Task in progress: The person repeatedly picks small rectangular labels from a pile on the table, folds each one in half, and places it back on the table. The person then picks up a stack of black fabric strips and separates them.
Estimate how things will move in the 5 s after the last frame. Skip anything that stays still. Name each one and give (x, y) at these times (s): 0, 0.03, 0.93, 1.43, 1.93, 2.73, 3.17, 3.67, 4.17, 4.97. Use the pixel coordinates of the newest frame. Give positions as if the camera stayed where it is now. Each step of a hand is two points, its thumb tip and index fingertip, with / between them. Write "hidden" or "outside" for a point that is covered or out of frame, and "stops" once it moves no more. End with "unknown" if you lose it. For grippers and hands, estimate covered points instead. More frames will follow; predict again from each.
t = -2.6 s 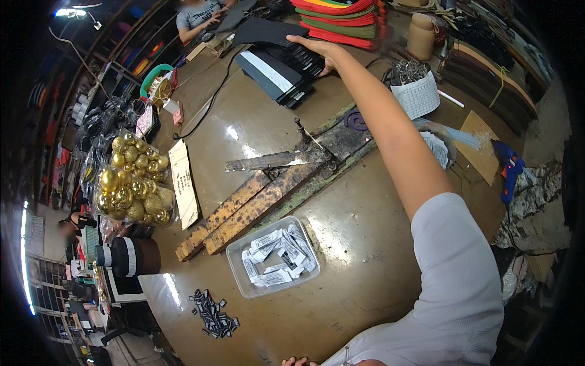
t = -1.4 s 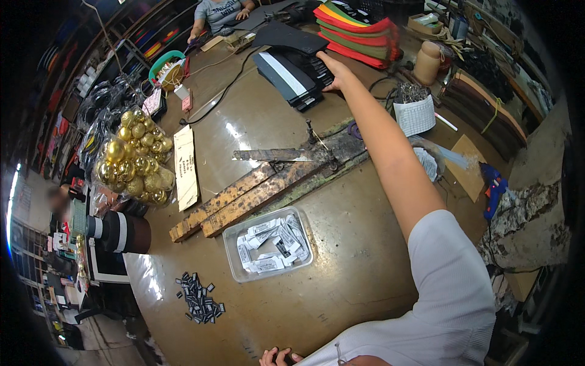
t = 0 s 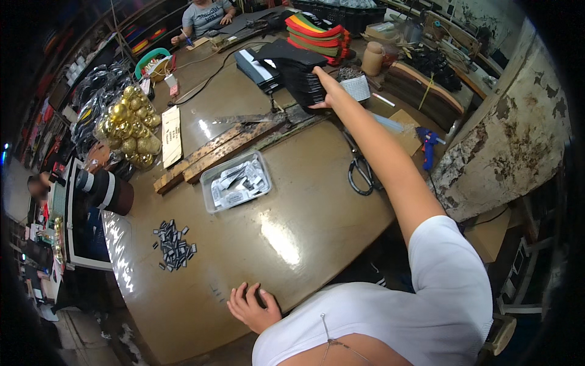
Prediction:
stack of plain black fabric strips: (290, 54) (291, 54) (308, 89) (315, 117) (312, 198) (290, 175) (276, 182) (283, 188) (276, 185) (283, 185)
stack of black strips with white stripe: (299, 81) (300, 82) (314, 125) (319, 160) (321, 223) (317, 199) stops
left hand: (259, 293)/(255, 289) (260, 293)/(256, 289) (264, 291)/(261, 286) (288, 211)/(293, 196) (308, 214)/(302, 194) (238, 225)/(247, 214) (236, 221)/(246, 215) (230, 222)/(242, 218) (233, 221)/(243, 220) (242, 224)/(251, 227)
right hand: (310, 69)/(307, 80) (311, 71)/(308, 81) (337, 131)/(330, 131) (347, 173)/(337, 171) (334, 266)/(343, 238) (253, 295)/(248, 252) (241, 291)/(234, 266) (256, 291)/(254, 266) (251, 289)/(246, 268) (256, 289)/(255, 261)

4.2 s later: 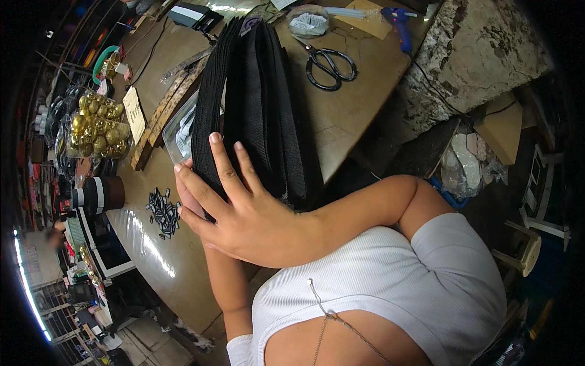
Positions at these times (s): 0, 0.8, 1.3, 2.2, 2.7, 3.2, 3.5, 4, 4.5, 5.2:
stack of plain black fabric strips: (209, 110) (214, 106) (218, 105) (217, 103) (210, 100) (203, 98) (182, 100) (83, 192) (195, 242) (219, 260)
left hand: (187, 165)/(198, 160) (194, 164)/(204, 164) (197, 166)/(204, 161) (196, 171)/(201, 167) (189, 169)/(197, 158) (171, 170)/(182, 152) (149, 161)/(166, 121) (104, 285)/(95, 265) (196, 305)/(174, 271) (230, 282)/(211, 259)
right hand: (206, 232)/(192, 210) (215, 231)/(197, 200) (222, 231)/(205, 199) (219, 232)/(200, 197) (206, 234)/(191, 203) (204, 210)/(187, 170) (258, 137)/(249, 110) (251, 133)/(248, 106) (207, 202)/(196, 215) (246, 245)/(212, 201)

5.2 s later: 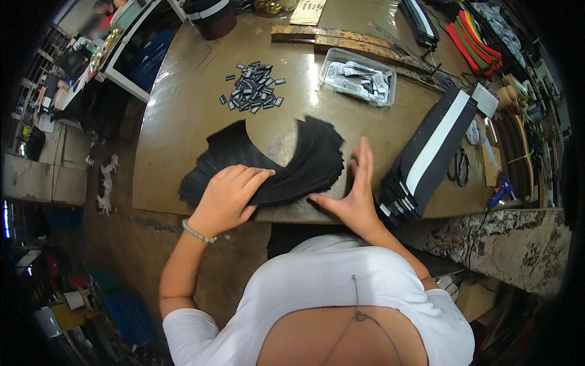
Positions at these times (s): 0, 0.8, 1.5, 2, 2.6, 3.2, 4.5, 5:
stack of plain black fabric strips: (272, 180) (265, 185) (269, 181) (274, 186) (267, 200) (261, 174) (154, 172) (179, 106)
left hand: (252, 205)/(270, 172) (211, 200)/(198, 186) (205, 188)/(244, 132) (249, 191)/(250, 166) (229, 201)/(209, 157) (221, 191)/(199, 170) (173, 144)/(141, 146) (203, 89)/(173, 83)
right hand: (314, 197)/(347, 142) (317, 190)/(329, 165) (318, 201)/(315, 179) (319, 203)/(321, 178) (309, 207)/(329, 144) (316, 183)/(328, 155) (326, 189)/(328, 190) (324, 194)/(326, 193)

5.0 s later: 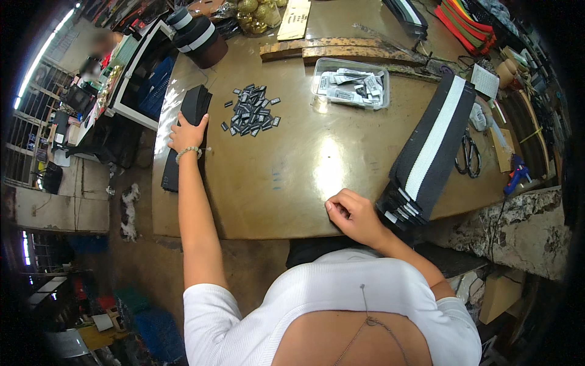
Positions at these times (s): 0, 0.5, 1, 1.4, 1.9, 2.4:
stack of plain black fabric strips: (186, 135) (206, 91) (220, 77) stops
stack of black strips with white stripe: (433, 142) (433, 142) (433, 142) (433, 142) (428, 163) (398, 194)
left hand: (206, 117)/(177, 115) (227, 93)/(214, 69) (272, 96)/(257, 64) (403, 235)/(380, 183) (397, 258)/(410, 228) (385, 259)/(401, 248)
right hand: (330, 207)/(332, 205) (327, 202)/(330, 201) (307, 224)/(309, 217) (485, 87)/(478, 77) (417, 96)/(426, 84) (362, 137)/(352, 121)

